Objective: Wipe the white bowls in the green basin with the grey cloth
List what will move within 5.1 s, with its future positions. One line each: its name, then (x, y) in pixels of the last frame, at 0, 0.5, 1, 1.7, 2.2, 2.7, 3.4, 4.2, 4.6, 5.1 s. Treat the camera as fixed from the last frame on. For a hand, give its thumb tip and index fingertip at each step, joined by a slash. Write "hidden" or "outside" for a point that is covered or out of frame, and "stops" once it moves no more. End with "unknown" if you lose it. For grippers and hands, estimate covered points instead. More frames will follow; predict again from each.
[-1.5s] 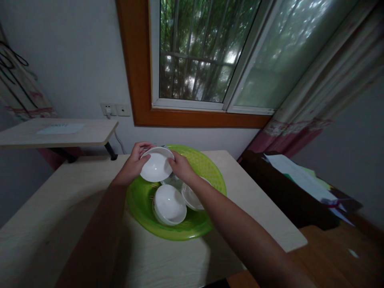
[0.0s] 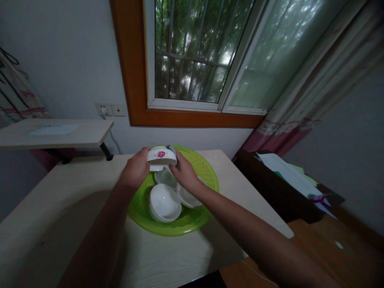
white bowl with flower pattern: (161, 158) (163, 162) (158, 167) (164, 164) (160, 164) (155, 167) (154, 169) (161, 167) (151, 169) (154, 168)
grey cloth: (172, 150) (167, 152) (162, 154) (167, 153) (171, 153) (169, 160) (163, 161) (165, 159) (166, 157) (168, 165)
right hand: (171, 165)/(169, 148) (176, 163)/(170, 157) (173, 167)/(163, 152) (178, 168)/(170, 160) (174, 169)/(168, 154) (167, 181)/(166, 156) (167, 185)/(164, 158) (175, 171)/(168, 165) (165, 181)/(156, 159) (165, 182)/(165, 155)

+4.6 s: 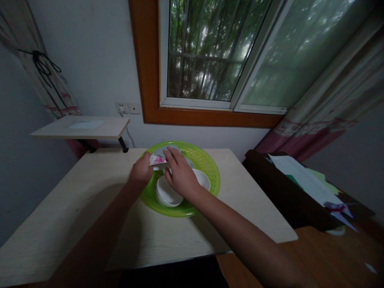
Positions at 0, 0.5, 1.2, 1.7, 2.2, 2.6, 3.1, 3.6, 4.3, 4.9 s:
grey cloth: (170, 150) (172, 157) (175, 159) (174, 151) (168, 153) (163, 155) (165, 153) (171, 154) (174, 160) (178, 160)
right hand: (168, 170)/(162, 151) (169, 171)/(170, 149) (171, 171)/(169, 153) (177, 163)/(171, 156) (178, 162)/(174, 154) (168, 171)/(162, 153) (165, 170)/(164, 154) (173, 160)/(170, 154) (169, 170)/(170, 155) (177, 164)/(174, 158)

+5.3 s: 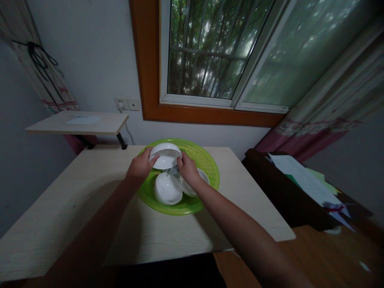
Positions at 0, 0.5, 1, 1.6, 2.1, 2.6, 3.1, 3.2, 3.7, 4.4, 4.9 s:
white bowl with flower pattern: (165, 156) (162, 154) (156, 157) (161, 160) (165, 156) (165, 155) (170, 151) (168, 152) (162, 150) (157, 160) (155, 163)
grey cloth: (176, 154) (174, 147) (164, 151) (173, 153) (179, 156) (179, 159) (183, 156) (181, 156) (177, 151) (165, 150) (162, 151)
left hand: (158, 156)/(154, 149) (150, 161)/(152, 152) (146, 162)/(151, 152) (151, 161)/(156, 150) (153, 157)/(162, 146) (158, 154)/(160, 141) (160, 147)/(163, 146) (165, 150)/(166, 147) (157, 148)/(157, 143) (156, 151)/(158, 148) (158, 155)/(161, 149)
right hand: (178, 157)/(175, 154) (175, 161)/(172, 148) (168, 162)/(163, 152) (171, 156)/(168, 154) (168, 159)/(170, 151) (164, 168)/(170, 153) (167, 162)/(176, 150) (165, 164)/(176, 150) (174, 154)/(175, 146) (168, 169)/(161, 157) (165, 173)/(157, 161)

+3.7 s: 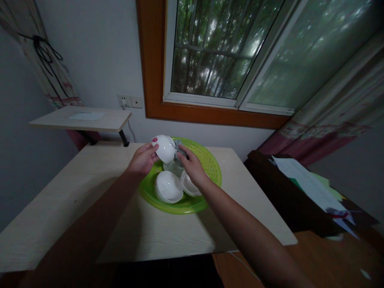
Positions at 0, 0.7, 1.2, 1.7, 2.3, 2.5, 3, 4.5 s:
white bowl with flower pattern: (164, 149) (159, 159) (157, 161) (158, 162) (159, 161) (163, 157) (162, 159) (166, 157)
grey cloth: (179, 150) (167, 148) (165, 149) (167, 150) (166, 155) (171, 158) (170, 157) (176, 160)
left hand: (159, 146)/(160, 142) (158, 150)/(160, 146) (160, 154)/(163, 147) (162, 154)/(163, 149) (161, 155)/(154, 152) (160, 154)/(152, 154) (162, 156)/(153, 156) (161, 156)/(152, 159)
right hand: (177, 153)/(177, 145) (170, 168)/(164, 156) (167, 172)/(160, 160) (168, 171)/(162, 155) (169, 166)/(164, 154) (175, 159)/(173, 148) (173, 160)/(169, 149) (180, 154)/(176, 148)

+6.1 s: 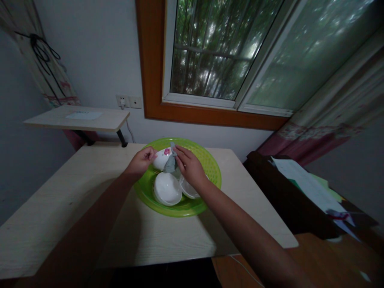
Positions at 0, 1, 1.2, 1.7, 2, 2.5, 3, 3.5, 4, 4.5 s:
grey cloth: (172, 161) (170, 152) (173, 154) (177, 153) (174, 153) (179, 153) (168, 150) (177, 153) (172, 151) (178, 154)
left hand: (159, 156)/(150, 159) (156, 155)/(144, 156) (155, 155)/(144, 156) (166, 163)/(160, 144) (167, 167)/(164, 144) (164, 163)/(160, 142) (164, 164)/(162, 144) (163, 164)/(159, 142) (164, 164)/(160, 143) (162, 162)/(157, 141)
right hand: (176, 158)/(171, 150) (169, 166)/(168, 146) (168, 166)/(173, 143) (172, 160)/(175, 142) (173, 160)/(172, 144) (180, 154)/(176, 144) (168, 168)/(159, 155) (179, 155)/(175, 144) (170, 163)/(169, 144) (171, 160)/(176, 143)

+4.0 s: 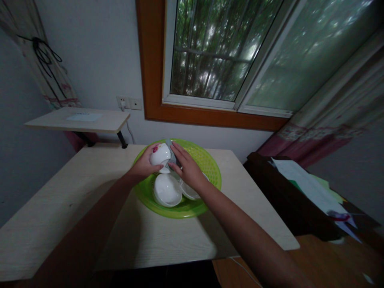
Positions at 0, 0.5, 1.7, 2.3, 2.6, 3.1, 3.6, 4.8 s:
left hand: (164, 166)/(159, 144) (162, 163)/(157, 142) (163, 164)/(154, 151) (165, 169)/(158, 156) (165, 168)/(158, 155) (166, 168)/(158, 155) (164, 166)/(155, 153) (163, 164)/(154, 152)
right hand: (169, 165)/(169, 146) (171, 162)/(176, 144) (173, 160)/(178, 142) (171, 167)/(163, 154) (172, 163)/(166, 149) (170, 168)/(161, 155) (177, 160)/(172, 147) (179, 158)/(174, 145)

